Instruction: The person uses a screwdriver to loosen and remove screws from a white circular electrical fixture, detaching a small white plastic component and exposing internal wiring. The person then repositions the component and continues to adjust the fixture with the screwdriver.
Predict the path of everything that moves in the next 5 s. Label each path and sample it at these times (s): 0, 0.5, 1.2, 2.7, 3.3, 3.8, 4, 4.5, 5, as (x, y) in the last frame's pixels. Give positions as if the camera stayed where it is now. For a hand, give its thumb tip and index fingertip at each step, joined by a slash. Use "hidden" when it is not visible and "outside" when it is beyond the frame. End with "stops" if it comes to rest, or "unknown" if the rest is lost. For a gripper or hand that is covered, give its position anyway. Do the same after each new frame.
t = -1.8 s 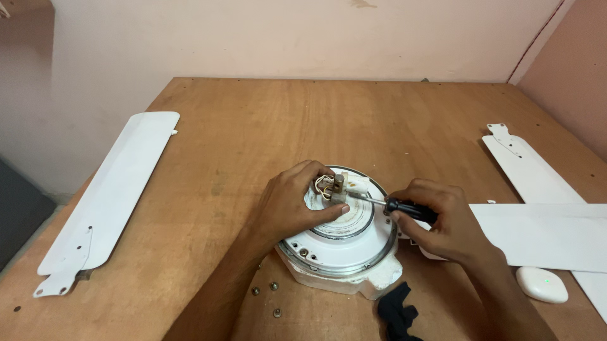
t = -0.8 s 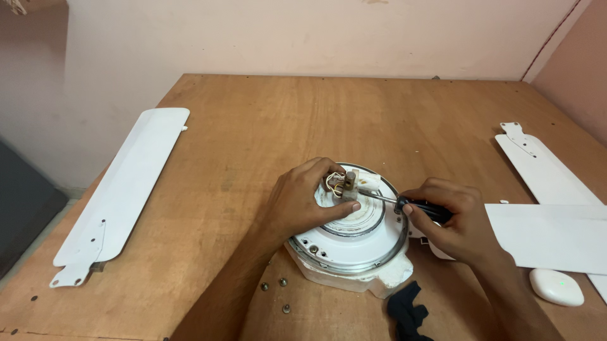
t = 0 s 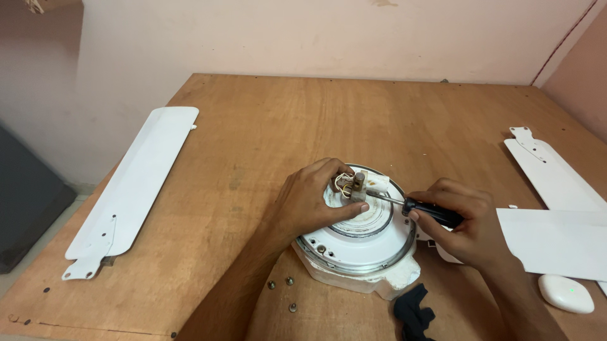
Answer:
black-handled screwdriver: (414, 206) (413, 205) (411, 202) (407, 211) (418, 215) (379, 211) (378, 207) (377, 198) (373, 202)
right hand: (413, 214)/(412, 197) (410, 218)/(411, 195) (406, 216)/(410, 192) (406, 210)/(401, 202) (396, 207)/(397, 195) (383, 211)/(371, 188) (378, 208)/(370, 187) (370, 206)/(370, 188) (363, 207)/(369, 190)

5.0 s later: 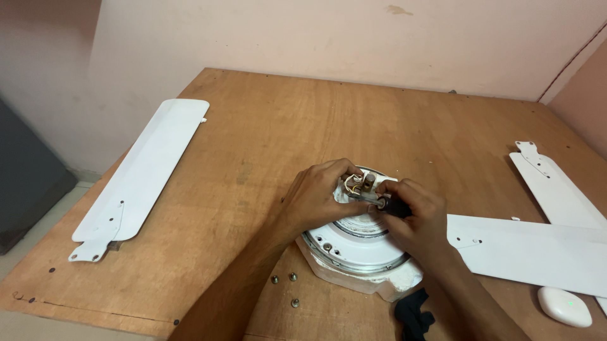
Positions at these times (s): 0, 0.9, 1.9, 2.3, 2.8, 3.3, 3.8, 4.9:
black-handled screwdriver: (383, 203) (382, 202) (420, 204) (418, 203) (418, 202) (419, 202) (416, 212) (422, 201)
right hand: (373, 206)/(381, 190) (374, 209)/(380, 191) (420, 205)/(435, 215) (416, 201)/(432, 213) (414, 206)/(431, 210) (412, 213)/(434, 206) (420, 210)/(421, 209) (428, 200)/(426, 198)

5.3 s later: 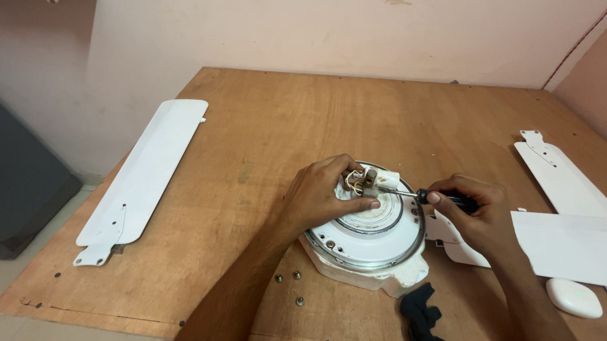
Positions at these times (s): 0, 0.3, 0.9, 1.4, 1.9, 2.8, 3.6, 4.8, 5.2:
black-handled screwdriver: (425, 196) (425, 195) (428, 196) (423, 199) (436, 186) (408, 196) (396, 207) (436, 192) (414, 164)
left hand: (378, 209)/(357, 176) (377, 208)/(358, 177) (377, 209)/(357, 176) (378, 208)/(358, 175) (379, 206)/(360, 176) (379, 208)/(362, 172) (374, 207)/(359, 174) (370, 201)/(364, 164) (364, 202)/(361, 164)
right hand: (429, 198)/(429, 193) (425, 203)/(430, 194) (430, 209)/(431, 192) (423, 210)/(427, 191) (419, 200)/(419, 204) (386, 193)/(392, 192) (389, 200)/(399, 204) (403, 188)/(418, 202) (392, 182)/(393, 187)

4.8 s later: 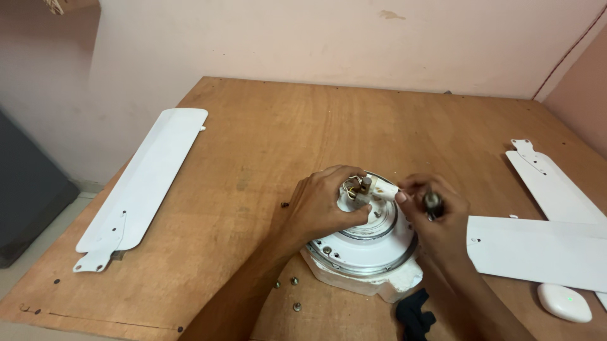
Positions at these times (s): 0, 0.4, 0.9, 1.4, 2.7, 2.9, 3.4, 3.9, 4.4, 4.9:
black-handled screwdriver: (432, 202) (411, 174) (417, 162) (429, 160) (441, 160) (438, 157) (433, 164) (371, 181) (385, 185) (380, 184)
white capacitor with plastic holder and wires: (377, 189) (383, 197) (386, 197) (390, 194) (390, 171) (378, 154) (338, 156) (325, 175) (341, 207) (383, 244)
left hand: (369, 210)/(363, 174) (363, 211)/(360, 174) (363, 207)/(360, 169) (363, 197)/(355, 166) (376, 182)/(364, 180) (370, 165)/(363, 175) (348, 173)/(335, 181) (340, 175)/(323, 174) (341, 193)/(343, 183) (357, 193)/(347, 191)
right hand: (401, 197)/(415, 211) (390, 191)/(392, 196) (384, 183)/(407, 193) (392, 173)/(402, 187) (408, 163)/(412, 183) (403, 162)/(418, 183) (399, 172)/(413, 189) (364, 191)/(371, 176) (373, 194)/(365, 180) (363, 198)/(362, 182)

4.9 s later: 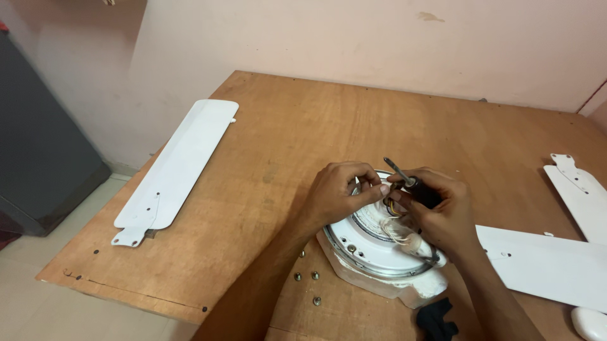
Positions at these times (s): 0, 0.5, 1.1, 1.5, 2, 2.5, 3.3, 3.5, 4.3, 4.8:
black-handled screwdriver: (412, 183) (434, 181) (460, 175) (456, 189) (446, 202) (430, 212) (428, 196) (430, 196) (438, 197) (448, 194)
white capacitor with plastic holder and wires: (411, 243) (430, 227) (431, 217) (359, 164) (359, 164) (359, 164) (359, 164) (359, 164) (359, 164) (370, 157)
left hand: (387, 190)/(376, 187) (386, 197)/(386, 186) (392, 202)/(386, 189) (394, 203)/(384, 191) (394, 202)/(389, 190) (395, 201)/(389, 189) (385, 198)/(381, 186) (382, 197)/(380, 189) (382, 182)/(381, 182) (343, 155)/(333, 175)
right hand: (392, 195)/(393, 179) (418, 194)/(415, 180) (455, 182)/(455, 195) (454, 198)/(461, 184) (443, 210)/(448, 195) (423, 215)/(434, 204) (409, 190)/(422, 205) (406, 198)/(426, 215) (431, 210)/(428, 209) (436, 207)/(440, 214)

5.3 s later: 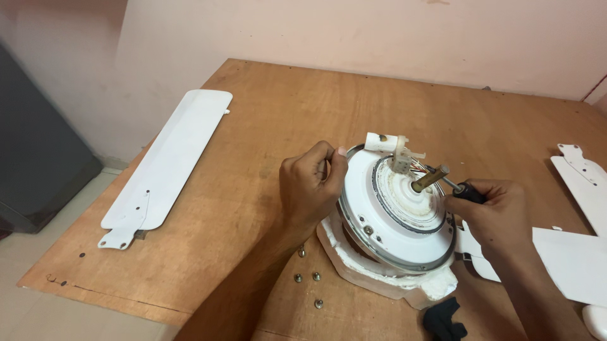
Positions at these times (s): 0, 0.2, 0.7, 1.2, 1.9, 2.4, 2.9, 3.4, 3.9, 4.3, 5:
black-handled screwdriver: (461, 190) (464, 189) (478, 184) (499, 183) (463, 197) (445, 196) (433, 195) (412, 187) (426, 180) (427, 189) (438, 180)
white capacitor with plastic holder and wires: (390, 144) (391, 142) (406, 131) (437, 122) (400, 151) (384, 161) (372, 166) (373, 166) (364, 163) (364, 177) (372, 160)
round white ceiling fan motor: (397, 208) (398, 206) (405, 197) (418, 189) (401, 215) (397, 223) (390, 223) (385, 222) (390, 220) (394, 235) (397, 226)
left hand: (342, 149)/(334, 171) (343, 147)/(334, 169) (343, 149)/(335, 165) (332, 163)/(340, 165) (347, 188)/(351, 161) (344, 197)/(354, 178) (348, 187)/(352, 178) (353, 180)/(352, 176) (341, 158)/(330, 169) (326, 145)/(316, 165) (315, 139)/(305, 163)
right hand: (441, 202)/(447, 206) (446, 200)/(448, 203) (461, 195)/(462, 194) (476, 195)/(482, 199) (449, 205)/(453, 202) (437, 207)/(443, 203) (423, 198)/(437, 199) (412, 194)/(419, 181) (424, 190)/(432, 173) (418, 188)/(432, 184) (436, 177)/(441, 165)

